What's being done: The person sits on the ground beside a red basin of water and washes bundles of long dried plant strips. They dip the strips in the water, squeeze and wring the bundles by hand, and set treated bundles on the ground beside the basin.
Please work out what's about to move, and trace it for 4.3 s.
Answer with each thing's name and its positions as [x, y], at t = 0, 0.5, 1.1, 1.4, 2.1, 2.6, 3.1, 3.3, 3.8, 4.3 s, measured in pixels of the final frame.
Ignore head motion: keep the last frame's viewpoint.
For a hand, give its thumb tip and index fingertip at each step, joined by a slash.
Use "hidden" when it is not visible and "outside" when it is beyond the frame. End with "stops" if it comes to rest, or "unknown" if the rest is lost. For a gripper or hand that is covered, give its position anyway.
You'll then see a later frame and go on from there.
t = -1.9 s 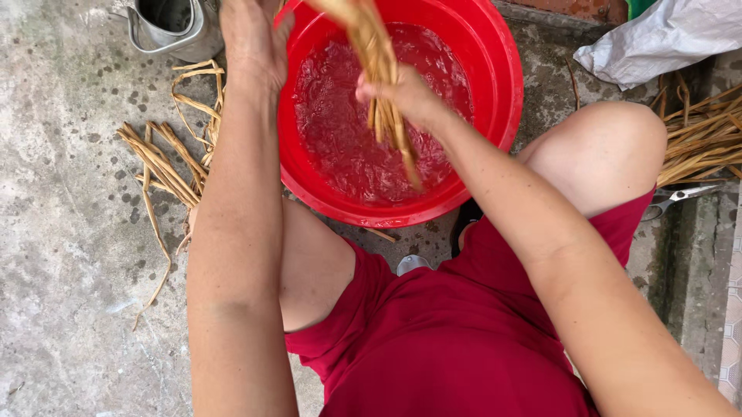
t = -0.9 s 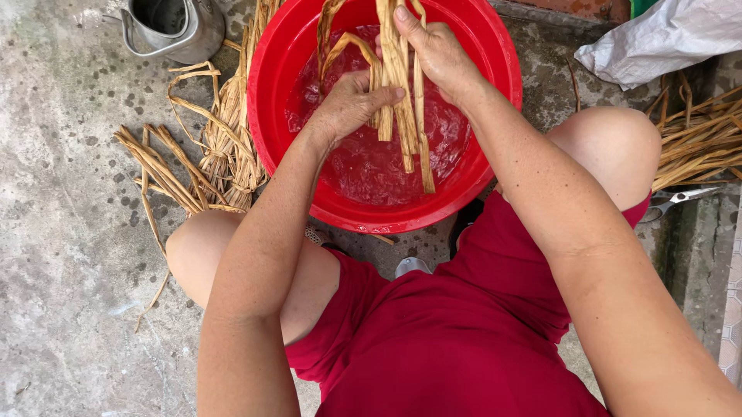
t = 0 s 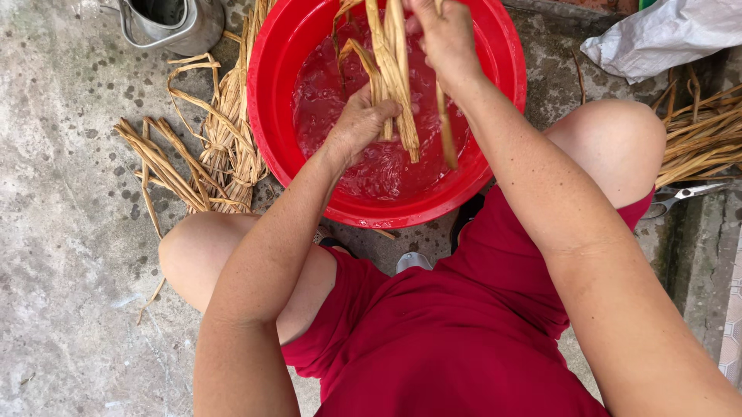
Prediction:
bundle of dried plant strips: [391, 64] [392, 70] [389, 51] [385, 58] [402, 106] [404, 138] [346, 88] [366, 110] [361, 99] [412, 152]
left hand: [399, 107]/[403, 90] [407, 105]/[404, 94] [390, 94]/[397, 88] [389, 105]/[396, 123] [338, 179]/[350, 146] [390, 189]/[390, 205] [327, 151]/[335, 158] [370, 182]/[370, 194] [327, 162]/[334, 162] [377, 211]/[376, 216]
right hand: outside/[411, 12] outside [396, 41]/[384, 48] [372, 80]/[372, 85] [499, 23]/[473, 38] [403, 89]/[398, 88] [364, 103]/[352, 118] [355, 130]/[356, 122] [436, 68]/[418, 82] [431, 85]/[420, 93]

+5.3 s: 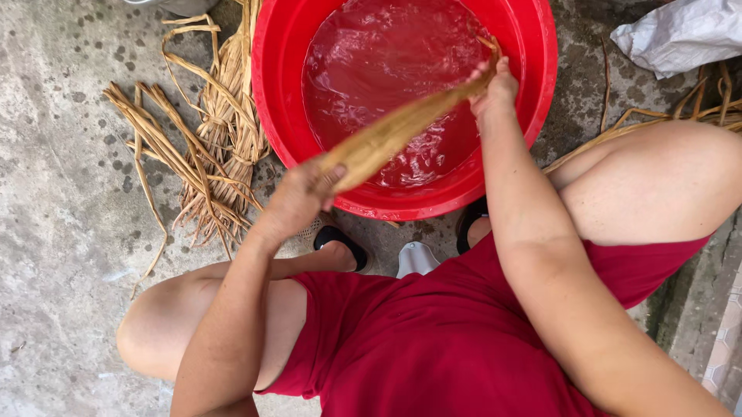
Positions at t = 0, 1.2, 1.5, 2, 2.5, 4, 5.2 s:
bundle of dried plant strips: [406, 125] [380, 66] [376, 54] [401, 87] [344, 78] [377, 73] [380, 112]
left hand: [341, 167]/[346, 167] [370, 142]/[361, 134] [364, 130]/[355, 135] [411, 165]/[402, 172] [318, 137]/[327, 128] [375, 134]/[369, 135] [322, 66]/[328, 66]
right hand: [507, 48]/[479, 52] [384, 122]/[396, 108] [430, 96]/[440, 100] [387, 112]/[384, 115] [456, 44]/[420, 62] [365, 101]/[356, 111] [431, 141]/[437, 144]

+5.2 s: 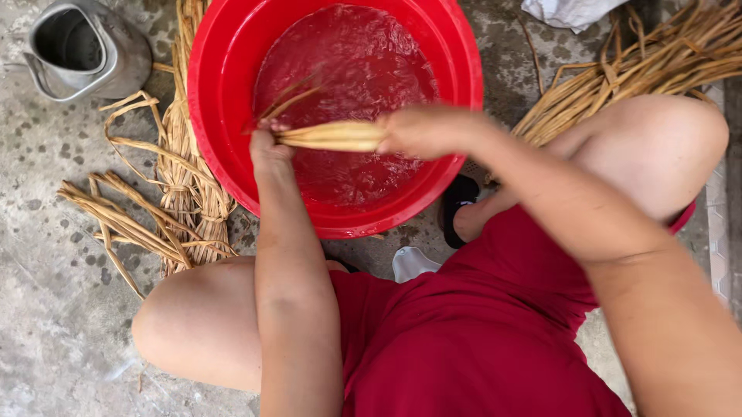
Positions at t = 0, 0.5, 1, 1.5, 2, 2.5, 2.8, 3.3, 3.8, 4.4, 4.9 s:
bundle of dried plant strips: [330, 136] [526, 164] outside [582, 126] [571, 147] [601, 116] hidden hidden hidden hidden hidden
bundle of dried plant strips: [137, 229] [137, 229] [137, 229] [137, 229] [137, 229] [137, 229] [137, 229] [137, 229] [140, 224] [129, 227] [110, 215]
left hand: [264, 108]/[270, 107] [257, 123]/[271, 124] [261, 125]/[268, 122] [246, 146]/[251, 142] [242, 156]/[245, 151] [203, 143]/[208, 136] [65, 198]/[63, 193] [160, 236]/[149, 257] [187, 243]/[168, 249] [156, 235]/[159, 230] [124, 192]/[120, 187]

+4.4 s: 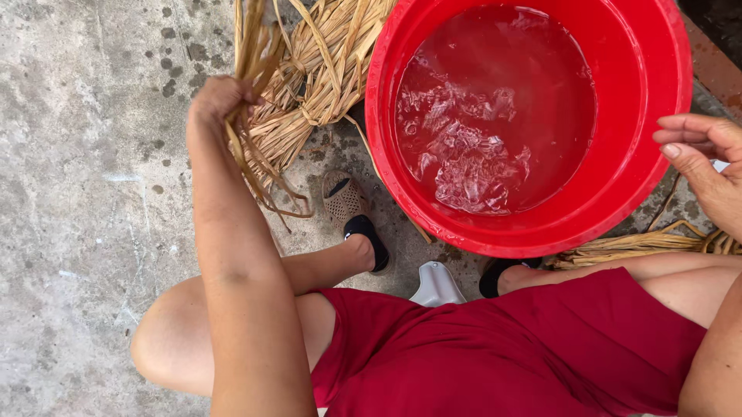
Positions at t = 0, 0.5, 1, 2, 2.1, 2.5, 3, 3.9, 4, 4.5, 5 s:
bundle of dried plant strips: [246, 70] [250, 50] [253, 49] [216, 17] outside [488, 13] [480, 81] [455, 86] [472, 87] [521, 71] [520, 72]
left hand: [256, 93]/[259, 89] [271, 37]/[269, 29] [269, 70]/[251, 66] [224, 38]/[218, 42] [221, 7]/[216, 9] [411, 49]/outside [462, 61]/[470, 18] [468, 145]/[454, 146] [480, 135]/[473, 138] [493, 94]/[507, 103] [494, 94]/[505, 101]
right hand: [668, 145]/[668, 129] [662, 156]/[662, 130] [678, 176]/[679, 154] [657, 160]/[660, 130] [656, 161]/[661, 130] [692, 186]/[701, 151] [648, 223]/[641, 194] [493, 133]/[492, 138] [491, 124]/[487, 125] [506, 99]/[516, 82] [491, 99]/[512, 74]

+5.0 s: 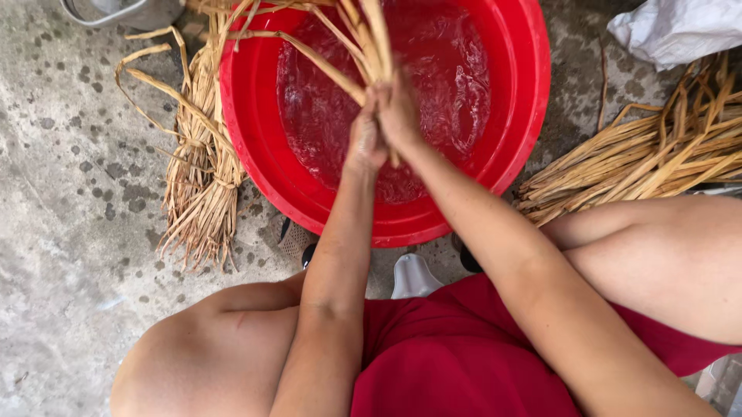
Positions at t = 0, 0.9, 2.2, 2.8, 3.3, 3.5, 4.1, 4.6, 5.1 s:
bundle of dried plant strips: [371, 58] [367, 73] [384, 89] [390, 111] [433, 150] [384, 136] [353, 148] [386, 160] [401, 163]
left hand: [365, 86]/[387, 83] [365, 96]/[379, 100] [355, 84]/[383, 79] [401, 91]/[389, 84] [427, 172]/[421, 151] [358, 105]/[376, 105] [344, 96]/[363, 88] [389, 130]/[392, 133] [420, 124]/[419, 117]
right hand: [365, 91]/[372, 60] [370, 108]/[383, 84] [371, 71]/[372, 70] [396, 64]/[384, 76] [427, 103]/[431, 93] [366, 97]/[365, 92] [328, 111]/[325, 85] [443, 86]/[437, 103] [437, 54]/[425, 58]

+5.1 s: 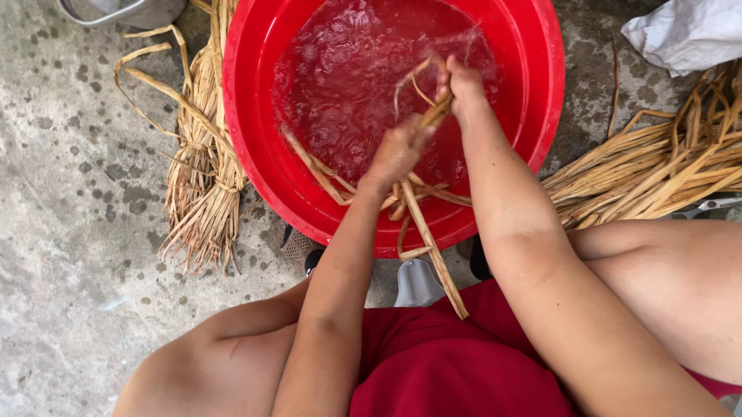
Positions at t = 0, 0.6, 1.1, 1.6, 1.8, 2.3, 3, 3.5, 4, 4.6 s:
bundle of dried plant strips: [406, 168] [379, 66] [378, 85] [373, 85] [379, 82] [375, 83] [375, 105] [380, 98] [381, 100] [383, 88]
left hand: [428, 131]/[426, 123] [329, 31]/[291, 5] [374, 139]/[356, 138] [374, 147]/[371, 149] [343, 127]/[345, 126] [370, 126]/[364, 124] [384, 174]/[377, 169] [402, 169]/[393, 165] [403, 164]/[397, 158] [429, 165]/[420, 178]
right hand: [445, 57]/[433, 61] [442, 62]/[424, 71] [419, 102]/[416, 102] [413, 109]/[409, 104] [420, 113]/[415, 111] [409, 113]/[405, 117] [388, 151]/[395, 145] [383, 128]/[393, 132] [381, 139]/[388, 141] [383, 132]/[385, 124]

